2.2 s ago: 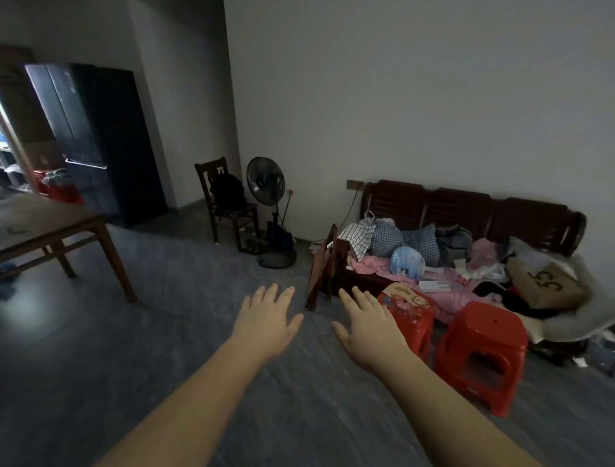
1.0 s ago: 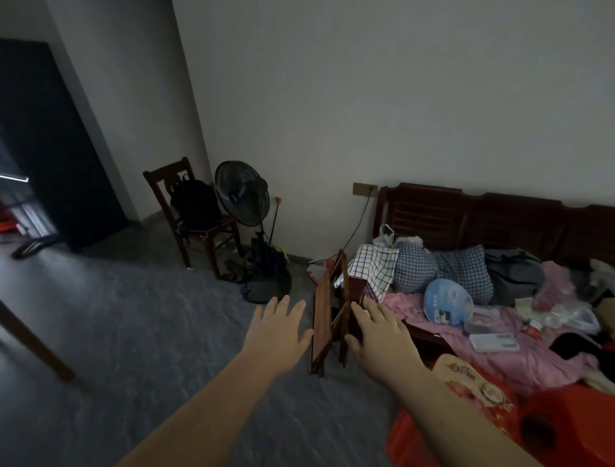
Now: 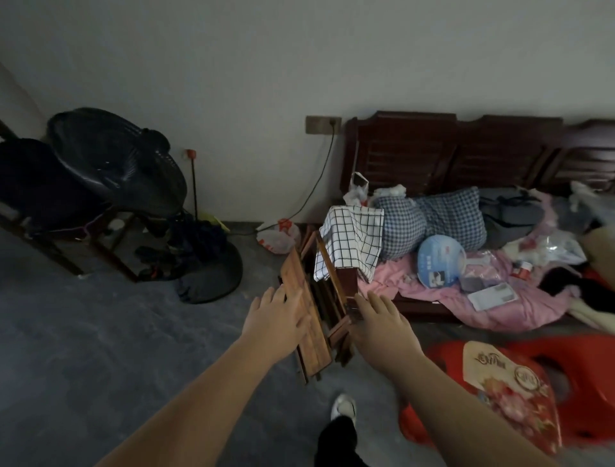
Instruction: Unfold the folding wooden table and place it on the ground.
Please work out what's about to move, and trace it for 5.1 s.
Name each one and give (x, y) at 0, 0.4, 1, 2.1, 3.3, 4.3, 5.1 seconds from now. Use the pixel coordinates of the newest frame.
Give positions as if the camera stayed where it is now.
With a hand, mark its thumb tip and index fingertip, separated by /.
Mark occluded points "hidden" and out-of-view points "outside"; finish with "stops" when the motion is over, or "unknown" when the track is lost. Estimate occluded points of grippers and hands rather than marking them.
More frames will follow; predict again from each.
folding wooden table: (315, 303) (315, 303) (318, 308) (309, 318) (301, 319) (279, 403) outside
left hand: (309, 312)/(299, 283) (323, 261)/(315, 247) (328, 261)/(322, 253) (315, 267)/(314, 274) (293, 254)/(299, 260) (242, 372)/(256, 381) outside
right hand: (351, 325)/(358, 290) (361, 275)/(362, 254) (344, 279)/(349, 268) (322, 298)/(325, 296) (293, 294)/(295, 301) (268, 464)/outside outside

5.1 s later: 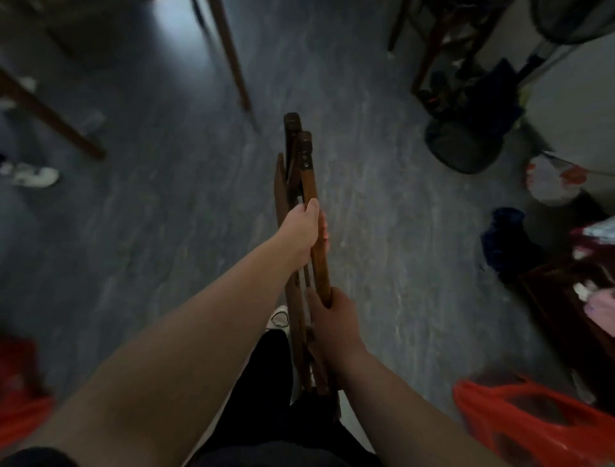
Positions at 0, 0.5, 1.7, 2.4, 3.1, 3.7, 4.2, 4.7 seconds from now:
folding wooden table: (307, 262) (249, 308) (241, 318) (240, 311) (234, 294) (234, 294) (243, 300) (244, 295)
left hand: (313, 202)/(323, 216) (213, 274)/(226, 285) (201, 288)/(208, 294) (217, 368)/(217, 355) (224, 427)/(216, 401) outside/(223, 442) (264, 411)/(242, 396) (265, 396)/(243, 381)
right hand: (309, 287)/(310, 304) (232, 356)/(240, 368) (211, 344)/(216, 354) (236, 348)/(228, 347) (279, 405)/(274, 376) (291, 459)/(285, 424) (274, 405)/(275, 379) (268, 393)/(263, 375)

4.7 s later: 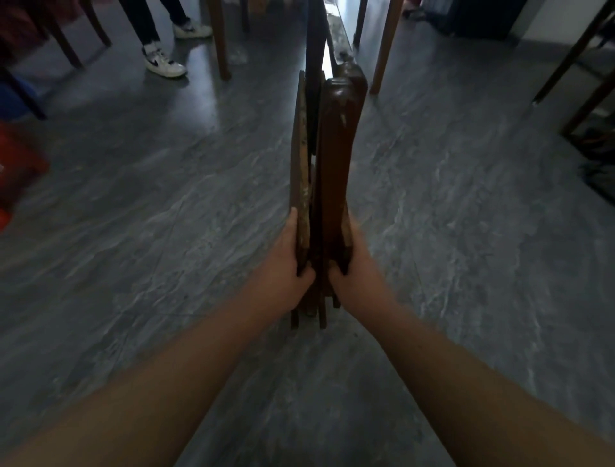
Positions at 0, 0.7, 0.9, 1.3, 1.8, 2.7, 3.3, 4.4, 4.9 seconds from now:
folding wooden table: (323, 178) (318, 169) (316, 159) (310, 142) (328, 117) (388, 99) (382, 134) (376, 162) (378, 159)
left hand: (317, 264)/(297, 202) (243, 251)/(239, 181) (223, 234)/(222, 160) (145, 206)/(162, 124) (111, 120)/(198, 47) (295, 97)/(348, 30) (310, 178)/(362, 109) (348, 265)/(368, 196) (387, 247)/(373, 203)
right hand: (327, 254)/(339, 206) (398, 247)/(405, 187) (416, 237)/(419, 176) (458, 210)/(442, 139) (518, 164)/(474, 77) (541, 135)/(496, 50) (490, 209)/(464, 116) (418, 277)/(426, 201) (439, 245)/(430, 214)

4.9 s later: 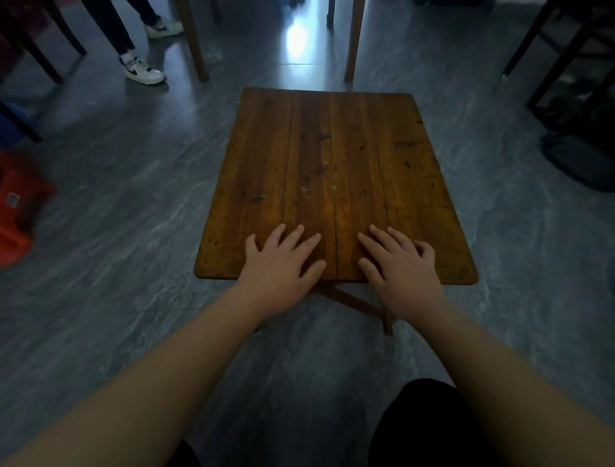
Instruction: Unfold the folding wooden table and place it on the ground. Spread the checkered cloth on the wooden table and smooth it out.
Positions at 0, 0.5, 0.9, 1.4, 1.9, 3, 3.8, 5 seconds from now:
left hand: (325, 261)/(319, 227) (311, 253)/(307, 222) (309, 252)/(305, 220) (227, 249)/(236, 226) outside outside outside (356, 58)/(362, 77)
right hand: (360, 256)/(361, 230) (362, 256)/(365, 228) (360, 254)/(366, 223) (342, 248)/(346, 215) outside outside outside (305, 54)/(295, 75)

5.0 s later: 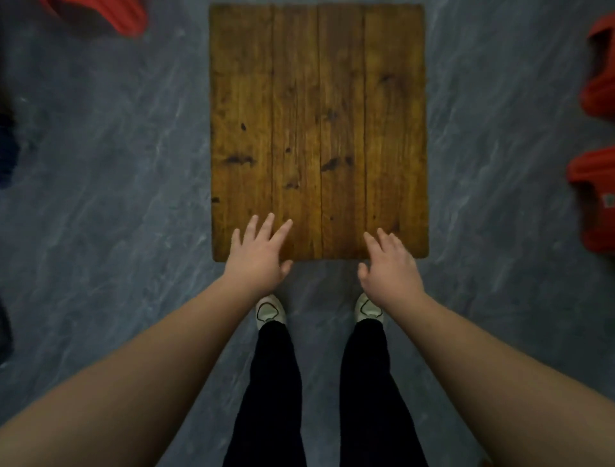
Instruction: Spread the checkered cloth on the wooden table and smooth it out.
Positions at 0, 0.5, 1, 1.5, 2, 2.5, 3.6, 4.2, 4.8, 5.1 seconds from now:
folding wooden table: (319, 132) (319, 140) (331, 95) (328, 33) (324, 3) outside outside stops
left hand: (293, 256)/(288, 214) (289, 260)/(284, 216) (309, 219)/(304, 175) (300, 158)/(299, 112) (295, 122)/(293, 74) (300, 108)/(295, 61) (313, 74)/(300, 45) (317, 32)/(304, 1) outside outside
right hand: (361, 260)/(369, 228) (342, 258)/(349, 223) (362, 211)/(367, 176) (355, 151)/(361, 116) (349, 120)/(355, 83) (352, 107)/(357, 69) (360, 79)/(367, 48) (353, 33)/(362, 4) outside outside

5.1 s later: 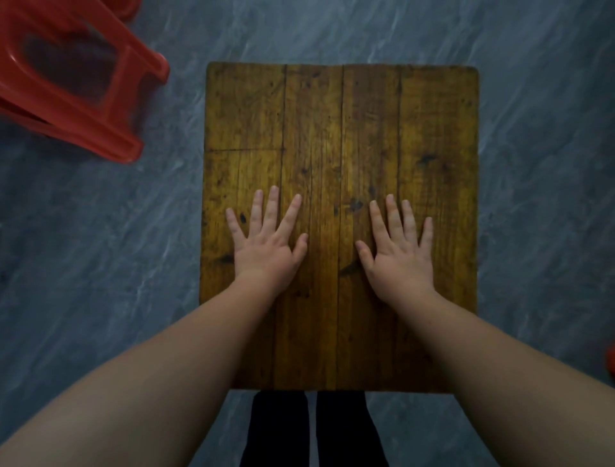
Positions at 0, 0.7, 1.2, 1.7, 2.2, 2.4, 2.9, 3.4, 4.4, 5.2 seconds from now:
left hand: (304, 231)/(293, 193) (264, 271)/(236, 223) unknown
right hand: (361, 239)/(380, 201) (403, 255)/(410, 205) unknown

